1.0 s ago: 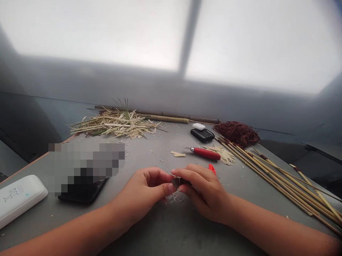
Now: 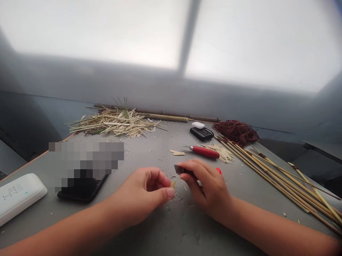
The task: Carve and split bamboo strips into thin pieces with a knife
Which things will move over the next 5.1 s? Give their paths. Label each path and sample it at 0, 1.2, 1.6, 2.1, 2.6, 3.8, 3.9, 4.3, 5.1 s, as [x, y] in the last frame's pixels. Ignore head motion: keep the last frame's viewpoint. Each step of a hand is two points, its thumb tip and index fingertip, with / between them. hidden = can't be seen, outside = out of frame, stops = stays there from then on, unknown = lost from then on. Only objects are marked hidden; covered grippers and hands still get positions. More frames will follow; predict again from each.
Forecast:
orange-red utility knife: [198, 172] [197, 180] [195, 176] [194, 177] [194, 181] [192, 178] [192, 178] [194, 174] [197, 179]
short flat bamboo strip: [172, 186] [172, 179] [167, 177] [169, 174] [172, 181] [171, 178] [170, 178] [170, 175] [176, 180]
left hand: [181, 190]/[170, 189] [177, 174]/[166, 174] [175, 177]/[171, 174] [179, 180]/[169, 176] [177, 187]/[169, 184] [181, 183]/[169, 182] [183, 183]/[169, 182] [182, 177]/[168, 181] [180, 181]/[176, 184]
right hand: [182, 176]/[177, 171] [185, 178]/[176, 179] [180, 191]/[174, 171] [181, 185]/[179, 184] [183, 191]/[180, 195] [178, 186]/[171, 178] [178, 185]/[170, 177] [181, 178]/[172, 170] [186, 182]/[177, 183]

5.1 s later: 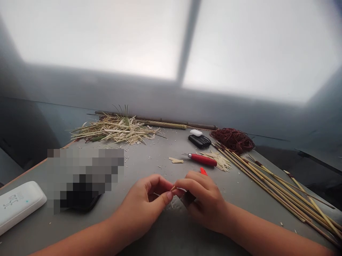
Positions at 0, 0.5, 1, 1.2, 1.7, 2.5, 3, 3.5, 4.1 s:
orange-red utility knife: [194, 187] [193, 186] [192, 190] [192, 192] [189, 194] [186, 191] [190, 190] [191, 185] [191, 190]
short flat bamboo strip: [174, 188] [173, 186] [174, 192] [175, 197] [175, 204] [171, 193] [173, 188] [167, 180] [173, 190]
left hand: [178, 189]/[175, 192] [178, 189]/[173, 192] [177, 196]/[170, 199] [174, 200]/[168, 204] [166, 207]/[165, 210] [179, 202]/[167, 201] [184, 189]/[169, 195] [174, 181]/[165, 189] [181, 192]/[171, 198]
right hand: [184, 190]/[175, 191] [190, 206]/[178, 183] [183, 206]/[176, 200] [183, 212]/[179, 205] [181, 214]/[179, 212] [181, 204]/[171, 194] [181, 194]/[171, 184] [181, 190]/[170, 174] [182, 200]/[178, 193]

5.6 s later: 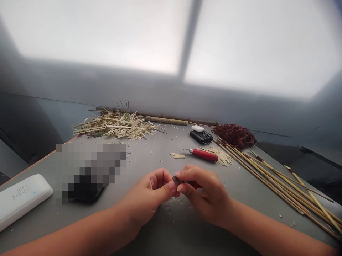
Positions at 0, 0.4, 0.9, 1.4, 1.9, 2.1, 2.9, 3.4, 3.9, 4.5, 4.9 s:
orange-red utility knife: [194, 183] [193, 181] [200, 185] [194, 182] [193, 190] [192, 187] [194, 176] [198, 184] [195, 184] [202, 184] [202, 186]
short flat bamboo strip: [174, 181] [169, 173] [178, 183] [177, 183] [178, 194] [178, 188] [169, 174] [175, 180] [170, 180] [173, 185] [171, 187]
left hand: [186, 180]/[172, 189] [174, 173]/[169, 177] [181, 182]/[179, 183] [182, 186]/[174, 188] [179, 199]/[171, 199] [180, 195]/[170, 195] [175, 174]/[168, 181] [175, 177]/[173, 173] [176, 172]/[170, 174] [178, 180]/[170, 174] [177, 184]/[170, 182]
right hand: [180, 187]/[176, 184] [180, 184]/[174, 177] [186, 182]/[180, 182] [185, 193]/[180, 178] [185, 205]/[185, 200] [180, 198]/[179, 189] [183, 178]/[176, 171] [184, 183]/[179, 183] [188, 191]/[181, 183] [181, 185]/[182, 191] [176, 189]/[182, 199]

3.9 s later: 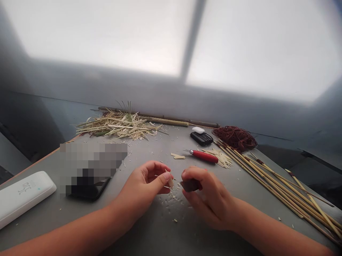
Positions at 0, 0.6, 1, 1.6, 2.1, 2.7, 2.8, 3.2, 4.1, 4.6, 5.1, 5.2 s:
orange-red utility knife: [195, 184] [202, 184] [202, 186] [201, 187] [201, 188] [201, 188] [201, 189] [202, 188] [202, 186] [207, 189] stops
short flat bamboo strip: [170, 179] [173, 185] [171, 187] [171, 188] [171, 187] [171, 186] [170, 186] [170, 185] [167, 176] [173, 177] [174, 182] [175, 183]
left hand: [176, 172]/[171, 174] [178, 180]/[170, 174] [177, 184]/[170, 182] [174, 182]/[170, 183] [177, 184]/[171, 185] [174, 182]/[168, 182] [174, 182]/[168, 181] [172, 180]/[168, 181] [167, 169]/[164, 170] [174, 173]/[165, 173] [178, 176]/[168, 176] [182, 179]/[168, 179]
right hand: [188, 191]/[181, 183] [181, 185]/[182, 191] [176, 189]/[182, 199] [176, 187]/[182, 198] [178, 187]/[182, 199] [175, 186]/[182, 198] [175, 187]/[182, 199] [176, 186]/[182, 197] [173, 197]/[179, 193] [182, 183]/[179, 186] [183, 191]/[182, 197] [182, 190]/[182, 195]

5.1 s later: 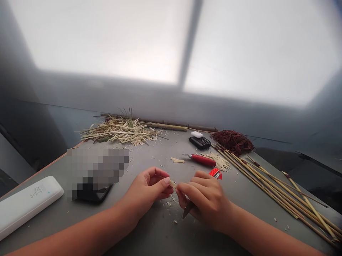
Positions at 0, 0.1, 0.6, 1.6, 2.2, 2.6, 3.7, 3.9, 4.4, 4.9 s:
orange-red utility knife: [203, 191] [202, 191] [203, 187] [200, 189] [190, 186] [192, 189] [193, 181] [197, 185] [199, 193] [199, 193]
short flat bamboo strip: [173, 184] [174, 185] [176, 187] [172, 184] [173, 186] [173, 192] [171, 182] [172, 181] [175, 185] [175, 184]
left hand: [176, 179]/[168, 179] [180, 182]/[167, 182] [184, 189]/[177, 192] [179, 181]/[172, 187] [177, 189]/[172, 193] [175, 199]/[169, 200] [180, 184]/[170, 190] [180, 182]/[173, 190] [181, 187]/[176, 195] [178, 186]/[177, 191]
right hand: [181, 192]/[180, 198] [181, 191]/[180, 197] [184, 190]/[177, 184] [180, 195]/[182, 186] [181, 195]/[170, 189] [180, 198]/[170, 197] [180, 180]/[176, 176] [178, 186]/[178, 179] [183, 187]/[178, 189] [180, 187]/[177, 186]

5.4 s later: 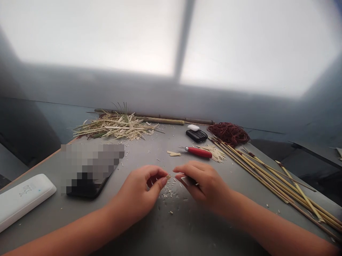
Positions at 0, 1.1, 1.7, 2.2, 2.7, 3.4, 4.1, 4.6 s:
orange-red utility knife: [194, 181] [228, 146] [197, 153] [199, 156] [192, 182] [191, 175] [192, 178] [194, 180]
short flat bamboo strip: [175, 154] [175, 154] [175, 154] [171, 162] [166, 171] [167, 183] [168, 180] [169, 180]
left hand: [169, 178]/[170, 181] [165, 184]/[167, 159] [162, 167]/[170, 165] [163, 165]/[163, 165] [172, 170]/[165, 174] [161, 177]/[168, 180] [167, 177]/[172, 177] [168, 176]/[171, 177]
right hand: [182, 176]/[175, 175] [217, 143]/[219, 148] [177, 162]/[178, 156] [185, 157]/[182, 159] [175, 180]/[171, 170] [183, 179]/[172, 185] [174, 180]/[169, 184] [174, 180]/[170, 183]

